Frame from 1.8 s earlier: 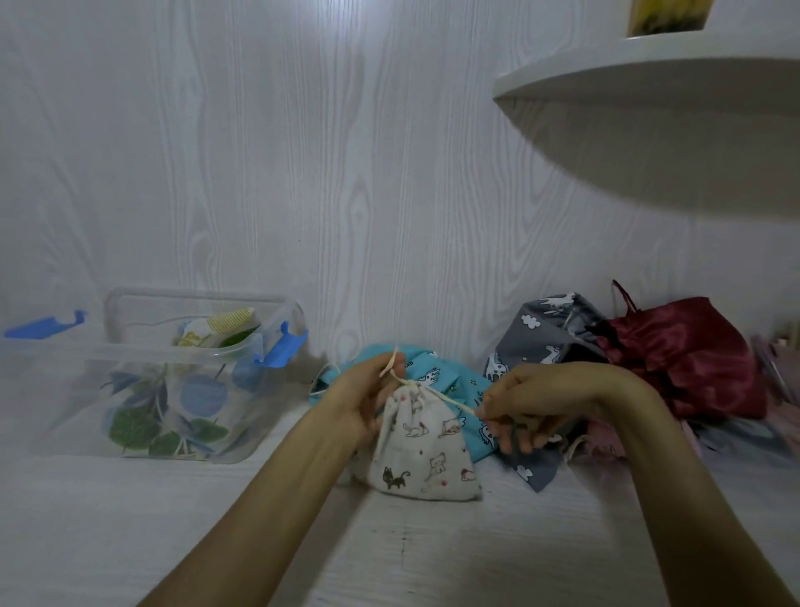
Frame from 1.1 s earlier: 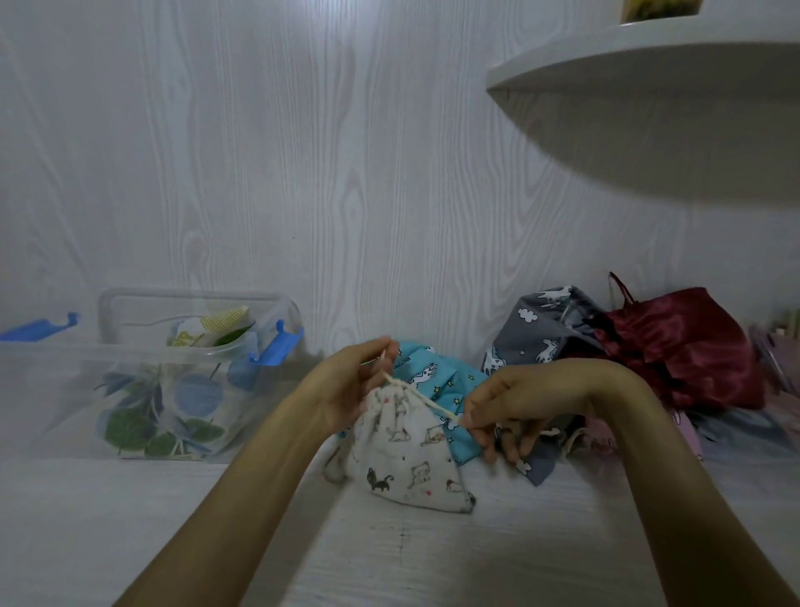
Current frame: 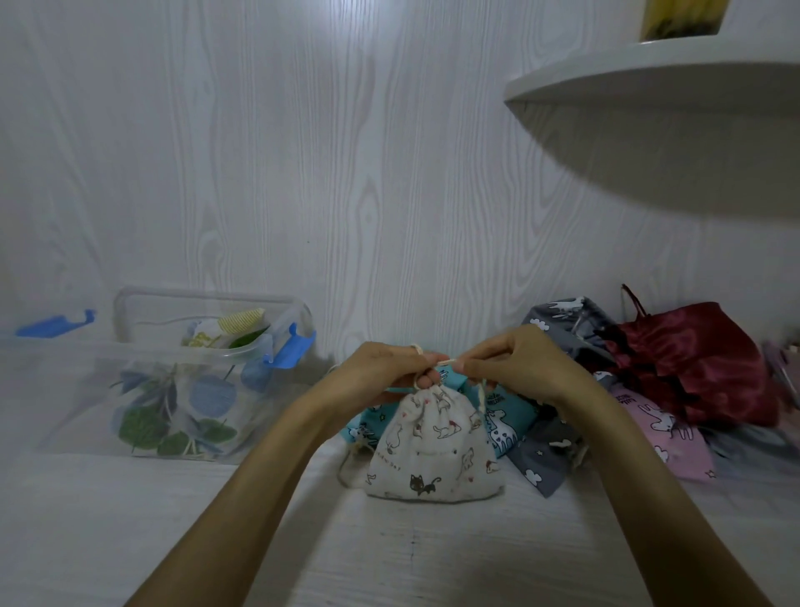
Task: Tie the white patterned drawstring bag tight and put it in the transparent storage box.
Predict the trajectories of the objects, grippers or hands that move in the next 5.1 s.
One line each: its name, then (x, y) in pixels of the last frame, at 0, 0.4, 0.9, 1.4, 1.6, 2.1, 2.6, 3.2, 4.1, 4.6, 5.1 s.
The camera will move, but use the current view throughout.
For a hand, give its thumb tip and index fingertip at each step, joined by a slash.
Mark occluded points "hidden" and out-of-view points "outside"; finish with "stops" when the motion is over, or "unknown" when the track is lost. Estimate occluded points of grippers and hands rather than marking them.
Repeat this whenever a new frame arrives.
white cat-print drawstring bag: (434, 451) (439, 452) (438, 450) (440, 445) (433, 444) (432, 444) (432, 439) (426, 470) (277, 240) (225, 390) (186, 382)
left hand: (433, 354)/(451, 362) (442, 372)/(446, 363) (441, 381)/(451, 376) (447, 369)/(453, 348) (444, 359)/(444, 342) (449, 356)/(440, 350) (424, 350)/(418, 353) (430, 372)/(420, 377) (195, 223)/(194, 214) (203, 332)/(198, 358) (264, 295)/(285, 297)
right hand: (449, 364)/(451, 366) (451, 387)/(448, 390) (440, 381)/(427, 380) (452, 369)/(448, 378) (442, 366)/(441, 368) (444, 352)/(437, 368) (466, 366)/(465, 380) (442, 440)/(412, 347) (301, 221)/(281, 187) (238, 342)/(252, 341) (410, 374)/(391, 376)

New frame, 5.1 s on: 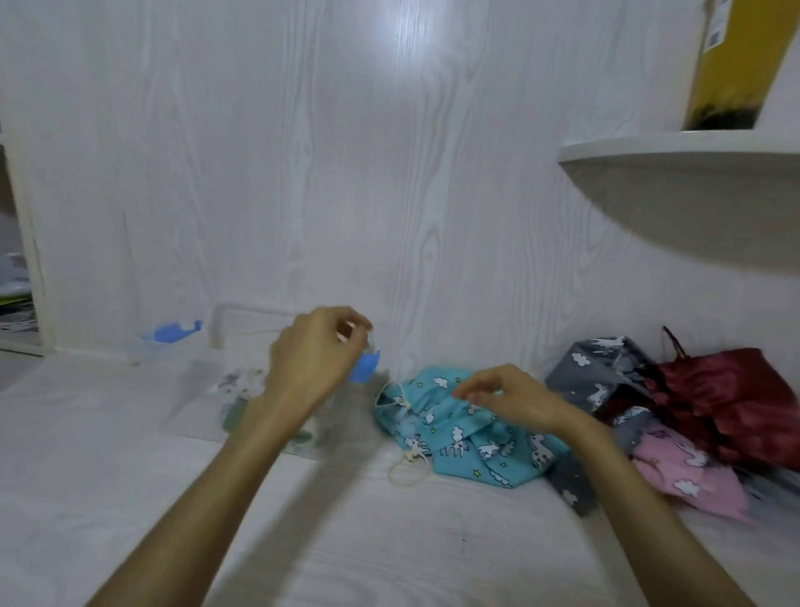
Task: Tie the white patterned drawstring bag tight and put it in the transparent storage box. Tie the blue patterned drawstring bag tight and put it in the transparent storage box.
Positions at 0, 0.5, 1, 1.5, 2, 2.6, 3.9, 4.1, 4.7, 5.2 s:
blue unicorn-print drawstring bag: (465, 432) (465, 432) (490, 417) (492, 440) (503, 442) (508, 441) (502, 447) (502, 453) (523, 442) (522, 458)
left hand: (355, 324)/(370, 326) (419, 452)/(422, 436) (441, 393)/(446, 364) (439, 409)/(422, 417) (441, 393)/(426, 414) (431, 377)/(429, 405) (463, 423)/(448, 412) (469, 414)/(463, 420) (453, 350)/(451, 382) (492, 364)/(480, 396)
right hand: (465, 396)/(448, 396) (480, 448)/(463, 441) (443, 452)/(477, 469) (506, 433)/(511, 441) (545, 425)/(544, 432) (535, 456)/(553, 471) (489, 425)/(511, 439) (488, 408)/(497, 422) (552, 371)/(561, 393) (467, 409)/(469, 394)

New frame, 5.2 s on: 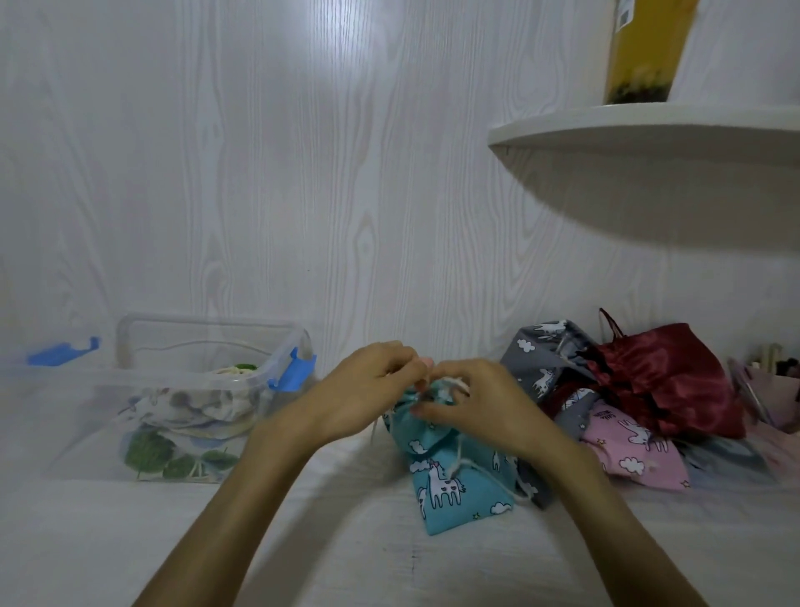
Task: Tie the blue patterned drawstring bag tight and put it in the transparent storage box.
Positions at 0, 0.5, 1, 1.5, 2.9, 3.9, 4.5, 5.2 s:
blue unicorn-print drawstring bag: (450, 463) (456, 457) (459, 452) (455, 445) (464, 477) (458, 468) stops
left hand: (430, 357)/(419, 394) (420, 405)/(438, 392) (432, 354)/(447, 357) (382, 323)/(400, 324) (461, 413)/(482, 440) (427, 384)/(438, 416) (427, 389)/(430, 383) (417, 382)/(419, 369)
right hand: (407, 409)/(410, 392) (426, 367)/(434, 374) (428, 348)/(428, 340) (427, 368)/(426, 392) (446, 394)/(469, 437) (447, 408)/(431, 388) (432, 406)/(428, 419) (417, 391)/(415, 398)

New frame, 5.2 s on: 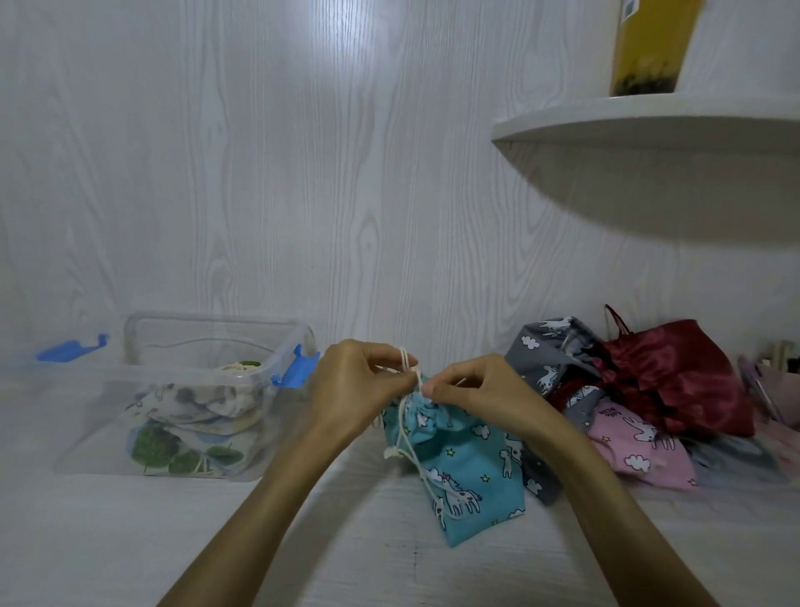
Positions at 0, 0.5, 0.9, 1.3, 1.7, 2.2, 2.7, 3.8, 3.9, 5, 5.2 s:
blue unicorn-print drawstring bag: (462, 463) (460, 464) (458, 465) (465, 457) (459, 455) (460, 455) (460, 441) (465, 464) (468, 470) (460, 468) (458, 459)
left hand: (420, 378)/(421, 365) (426, 369)/(424, 360) (427, 377)/(425, 377) (432, 372)/(427, 379) (416, 365)/(414, 374) (412, 364)/(410, 371) (401, 341)/(402, 343) (448, 437)/(459, 442) (468, 449)/(472, 460) (420, 380)/(435, 402) (406, 373)/(417, 391)
right hand: (420, 387)/(418, 393) (424, 389)/(416, 380) (433, 374)/(443, 380) (462, 344)/(458, 352) (459, 360)/(459, 358) (465, 374)/(447, 346) (452, 336)/(449, 339) (459, 356)/(488, 400) (458, 346)/(474, 389) (446, 389)/(451, 393) (462, 346)/(496, 386)

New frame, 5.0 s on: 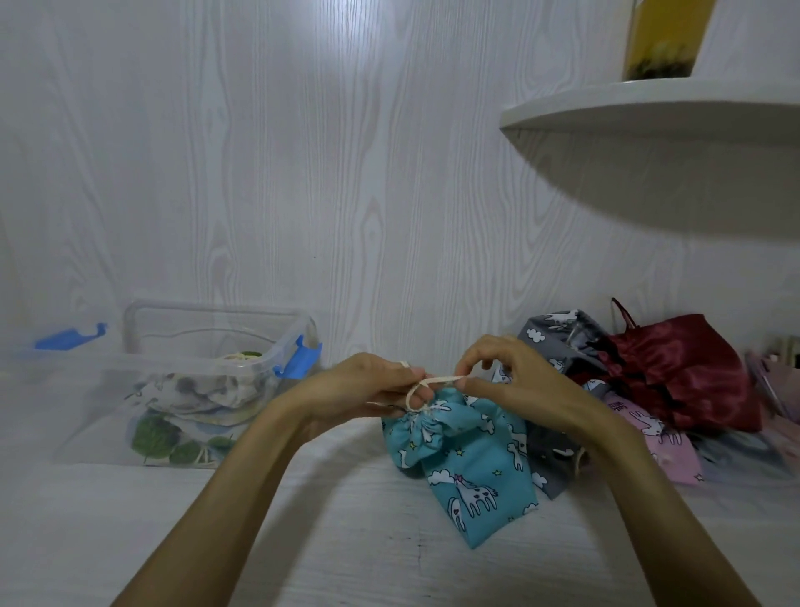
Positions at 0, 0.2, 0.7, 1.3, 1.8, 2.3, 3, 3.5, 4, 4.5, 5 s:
blue unicorn-print drawstring bag: (465, 461) (464, 452) (468, 458) (471, 461) (471, 460) (471, 456) (469, 440) (464, 458) (450, 478) (403, 524) (331, 359)
left hand: (425, 371)/(440, 394) (411, 364)/(422, 383) (417, 366)/(432, 371) (427, 391)/(435, 376) (423, 380)/(424, 363) (437, 359)/(420, 360) (408, 324)/(410, 335) (437, 397)/(415, 356) (449, 491)/(428, 449) (386, 563)/(385, 464) (326, 368)/(303, 315)
right hand: (451, 381)/(457, 385) (469, 337)/(503, 378) (424, 380)/(430, 384) (425, 389)/(410, 380) (428, 377)/(426, 387) (435, 370)/(420, 365) (474, 324)/(472, 326) (467, 428)/(468, 436) (455, 458)/(462, 448) (422, 527)/(452, 445) (351, 367)/(356, 323)

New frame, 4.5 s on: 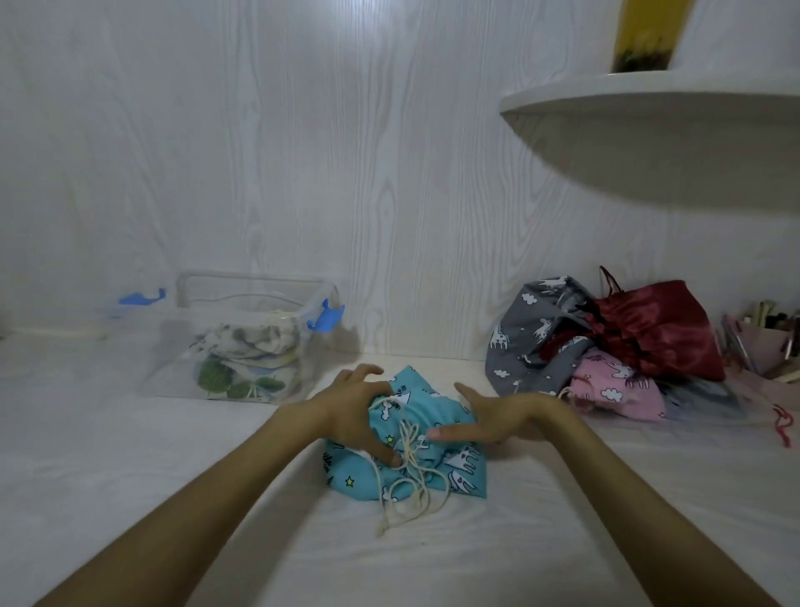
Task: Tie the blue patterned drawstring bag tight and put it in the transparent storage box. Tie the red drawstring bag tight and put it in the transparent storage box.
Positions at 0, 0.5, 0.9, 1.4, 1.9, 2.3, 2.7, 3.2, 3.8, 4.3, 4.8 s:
blue unicorn-print drawstring bag: (412, 441) (356, 310) (275, 247) (281, 307) (253, 298) stops
red satin drawstring bag: (654, 329) (654, 329) (654, 329) (654, 329) (654, 329) (654, 329) (639, 336) (488, 332) (458, 392) stops
grey unicorn-print drawstring bag: (535, 335) (535, 335) (535, 335) (535, 335) (535, 335) (537, 331) (492, 336) (530, 320) stops
left hand: (399, 465)/(398, 400) (353, 316)/(334, 275) (257, 269)/(243, 235) (255, 312)/(258, 319) (418, 336)/(444, 324) (552, 412)/(549, 380) (453, 389)/(456, 379) (437, 293)/(458, 333) (384, 392)/(380, 383) (359, 418)/(400, 388) (345, 385)/(344, 355)
right hand: (427, 436)/(453, 386) (372, 315)/(375, 282) (298, 271)/(287, 223) (302, 306)/(308, 308) (482, 363)/(461, 361) (570, 401)/(566, 379) (578, 362)/(621, 337) (469, 370)/(453, 358) (529, 403)/(528, 423) (526, 473)/(505, 452) (545, 405)/(544, 412)

